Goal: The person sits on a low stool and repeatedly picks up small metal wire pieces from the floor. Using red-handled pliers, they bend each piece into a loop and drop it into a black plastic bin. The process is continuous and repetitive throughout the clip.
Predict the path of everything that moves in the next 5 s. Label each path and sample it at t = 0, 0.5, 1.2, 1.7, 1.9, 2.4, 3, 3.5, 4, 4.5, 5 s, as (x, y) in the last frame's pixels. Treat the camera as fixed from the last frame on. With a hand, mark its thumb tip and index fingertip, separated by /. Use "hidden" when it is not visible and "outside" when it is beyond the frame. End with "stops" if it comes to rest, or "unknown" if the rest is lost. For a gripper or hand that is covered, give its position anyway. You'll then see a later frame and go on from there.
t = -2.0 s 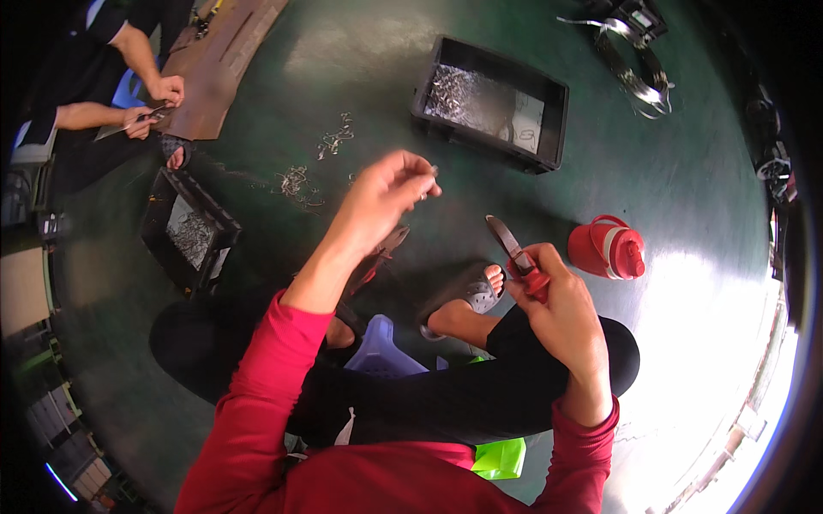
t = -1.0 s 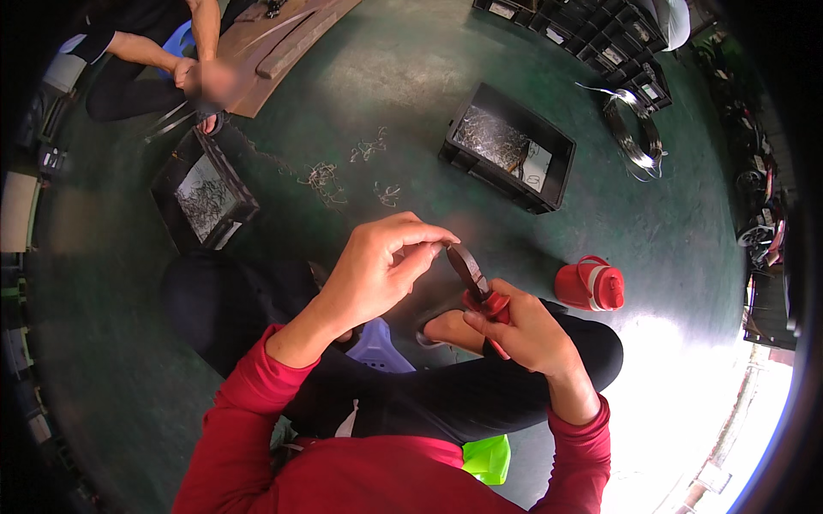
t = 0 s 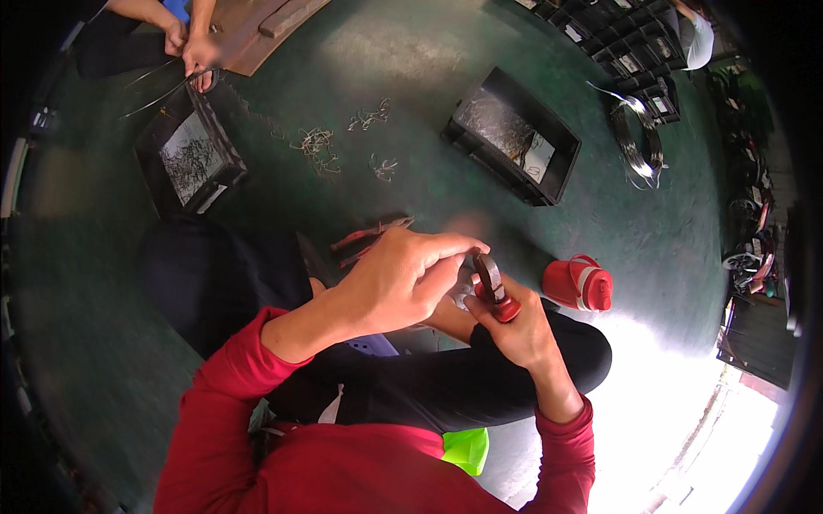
red-handled cutting pliers: (498, 296) (496, 289) (485, 295) (463, 319) (459, 313) (457, 311) (490, 295) (489, 299) (500, 297) (498, 293) (500, 272)
small metal wire hook: (472, 252) (470, 248) (445, 203) (458, 224) (438, 196) (442, 215) (467, 228) (466, 236) (475, 247) (473, 247) (467, 228)
left hand: (450, 257)/(478, 251) (451, 255)/(476, 245) (444, 204)/(441, 203) (453, 226)/(453, 215) (430, 194)/(431, 186) (434, 213)/(435, 204) (451, 238)/(466, 232) (449, 246)/(476, 234) (453, 252)/(481, 247) (457, 251)/(480, 242) (453, 242)/(476, 218)
right hand: (469, 304)/(480, 297) (467, 289)/(482, 282) (460, 307)/(459, 306) (445, 334)/(412, 329) (435, 332)/(433, 320) (439, 337)/(420, 306) (465, 304)/(472, 294) (466, 314)/(466, 305) (476, 304)/(482, 291) (475, 291)/(490, 286) (485, 289)/(494, 279)

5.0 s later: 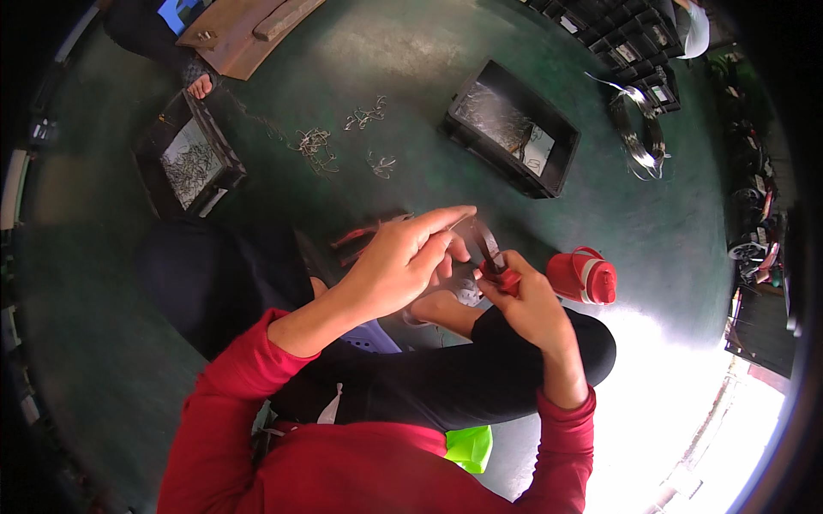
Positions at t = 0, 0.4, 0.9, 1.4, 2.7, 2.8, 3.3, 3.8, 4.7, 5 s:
red-handled cutting pliers: (498, 266) (518, 280) (517, 285) (515, 282) (462, 303) (466, 305) (484, 292) (490, 288) (484, 274) (482, 269)
small metal wire hook: hidden hidden hidden (393, 162) (441, 222) (440, 226) (455, 238) (457, 242) (456, 236) (452, 228)
left hand: (447, 236)/(469, 211) (508, 102)/(498, 83) (372, 160)/(372, 158) (391, 156)/(387, 155) (420, 221)/(429, 210) (416, 217)/(430, 204) (442, 248)/(466, 241) (438, 248)/(461, 239) (438, 261)/(445, 242) (435, 244)/(444, 235)
right hand: (483, 283)/(492, 273) (526, 296)/(535, 282) (529, 298)/(529, 276) (525, 294)/(527, 273) (444, 314)/(423, 324) (442, 314)/(430, 322) (458, 305)/(473, 302) (466, 302)/(477, 292) (463, 267)/(482, 267) (467, 262)/(483, 256)

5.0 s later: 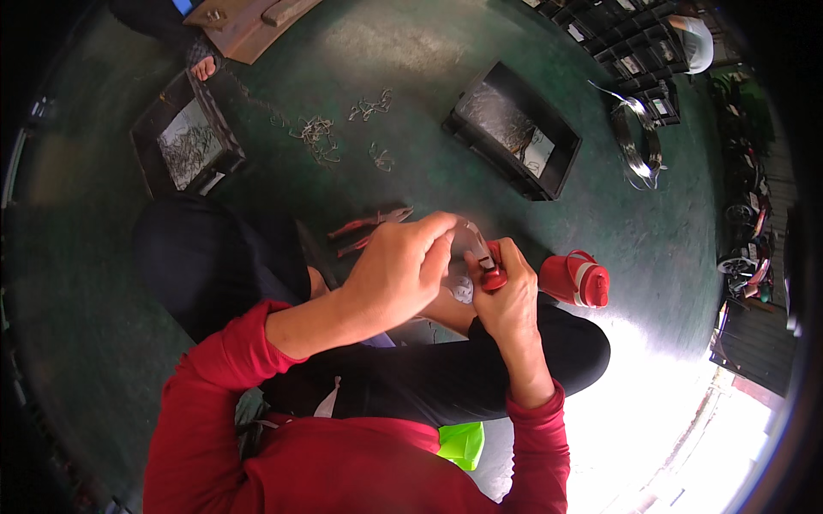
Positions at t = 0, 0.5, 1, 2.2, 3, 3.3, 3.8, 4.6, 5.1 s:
red-handled cutting pliers: (487, 265) (462, 297) (468, 300) (489, 274) (489, 263) (529, 271) (531, 290) (520, 290) (525, 247)
small metal wire hook: (462, 222) (450, 186) (461, 214) (462, 228) (460, 216) (461, 191) hidden hidden hidden
small metal wire hook: hidden hidden hidden hidden hidden hidden hidden (375, 156) (443, 159)
left hand: (446, 237)/(455, 229) (443, 195)/(458, 187) (450, 214)/(472, 193) (449, 242)/(465, 233) (450, 228)/(460, 217) (448, 196)/(447, 197) (466, 100)/(461, 91) (373, 153)/(372, 150) (438, 146)/(444, 142)
right hand: (473, 257)/(489, 252) (446, 305)/(420, 301) (450, 307)/(428, 321) (460, 291)/(484, 274) (472, 278)/(486, 269) (519, 286)/(535, 274) (541, 304)/(549, 287) (531, 301)/(536, 281) (505, 251)/(509, 249)

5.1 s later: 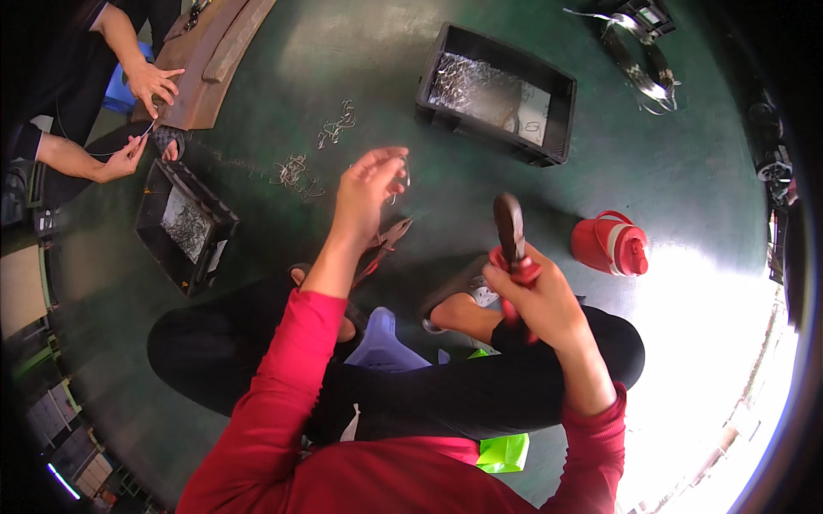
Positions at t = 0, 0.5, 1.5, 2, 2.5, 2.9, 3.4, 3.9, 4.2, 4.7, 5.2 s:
red-handled cutting pliers: (516, 260) (514, 245) (494, 287) (453, 326) (455, 328) (454, 326) (469, 310) (469, 306) (461, 301) stops
small metal wire hook: (406, 175) (438, 212) (416, 265) (388, 272) (394, 273) (394, 274) (414, 280) (417, 278) (415, 274) stops
left hand: (394, 163)/(402, 155) (433, 219)/(433, 205) (402, 274)/(410, 273) (368, 281)/(393, 269) (373, 289)/(401, 274) (374, 290)/(404, 275) (385, 306)/(410, 294) (393, 313)/(403, 295) (388, 307)/(406, 285) (389, 305)/(406, 282) (388, 300)/(404, 280)
right hand: (489, 273)/(499, 264) (473, 249)/(480, 241) (466, 307)/(475, 296) (429, 354)/(442, 334) (431, 357)/(444, 336) (431, 354)/(443, 333) (446, 329)/(465, 316) (440, 311)/(459, 301) (437, 295)/(457, 291) (444, 298)/(464, 291) (441, 297)/(458, 287)

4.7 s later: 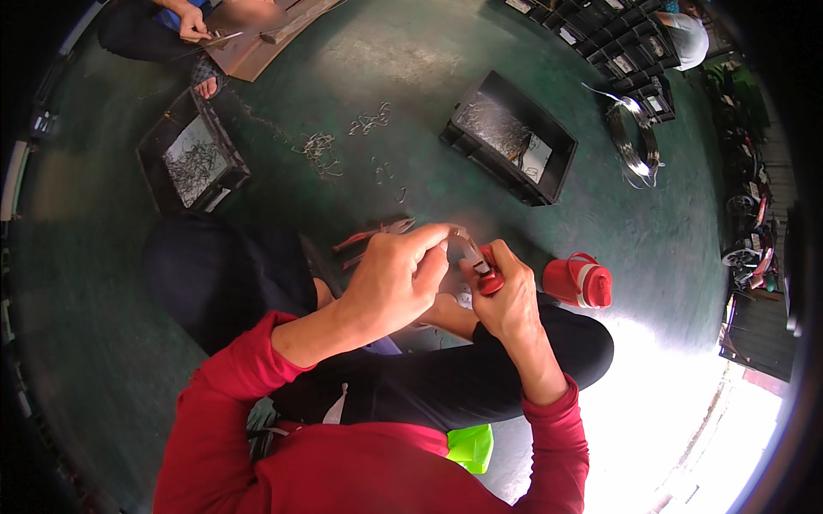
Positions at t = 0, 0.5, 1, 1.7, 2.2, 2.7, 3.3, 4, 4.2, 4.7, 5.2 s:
red-handled cutting pliers: (482, 270) (481, 270) (458, 305) (490, 278) (497, 268) (504, 269) (513, 256) (498, 286) (497, 287) (487, 283) (484, 278)
small metal wire hook: (455, 231) (454, 231) (432, 198) (452, 217) (451, 224) (449, 225) (446, 225) (455, 232) stops
left hand: (437, 248)/(453, 233) (438, 243)/(453, 231) (431, 196)/(436, 196) (433, 212)/(450, 214) (439, 231)/(446, 233) (435, 233)/(455, 226) (436, 233)/(459, 223) (440, 233)/(466, 236) (443, 237)/(470, 239) (439, 244)/(462, 244) (438, 240)/(461, 234)
right hand: (466, 266)/(485, 262) (463, 265)/(480, 258) (443, 316)/(415, 316) (471, 292)/(485, 285) (493, 279)/(510, 267) (512, 277)/(519, 259) (529, 269)/(529, 236) (477, 303)/(485, 288) (474, 299)/(481, 287) (459, 291)/(473, 283) (458, 284)/(475, 277)

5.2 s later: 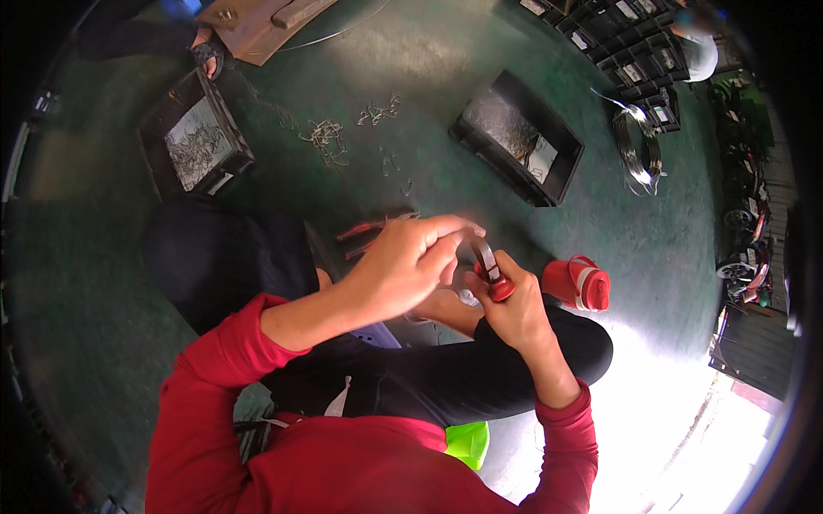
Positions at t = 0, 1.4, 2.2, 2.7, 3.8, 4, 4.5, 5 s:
red-handled cutting pliers: (494, 276) (506, 258) (506, 251) (511, 250) (502, 248) (498, 246) (512, 243) (578, 257)
small metal wire hook: (469, 233) (484, 220) (485, 207) (487, 202) (479, 207) (477, 208) (485, 192) hidden
left hand: (455, 237)/(477, 233) (478, 219)/(475, 239) (477, 211)/(471, 245) (471, 198)/(470, 236) (471, 210)/(463, 243) (470, 210)/(464, 242) (471, 204)/(466, 204) (507, 125)/(492, 110)
right hand: (468, 282)/(485, 275) (496, 273)/(506, 257) (492, 258)/(507, 249) (497, 251)/(515, 244) (485, 253)/(503, 250) (482, 254)/(501, 246) (492, 246)/(503, 240) (559, 255)/(571, 251)

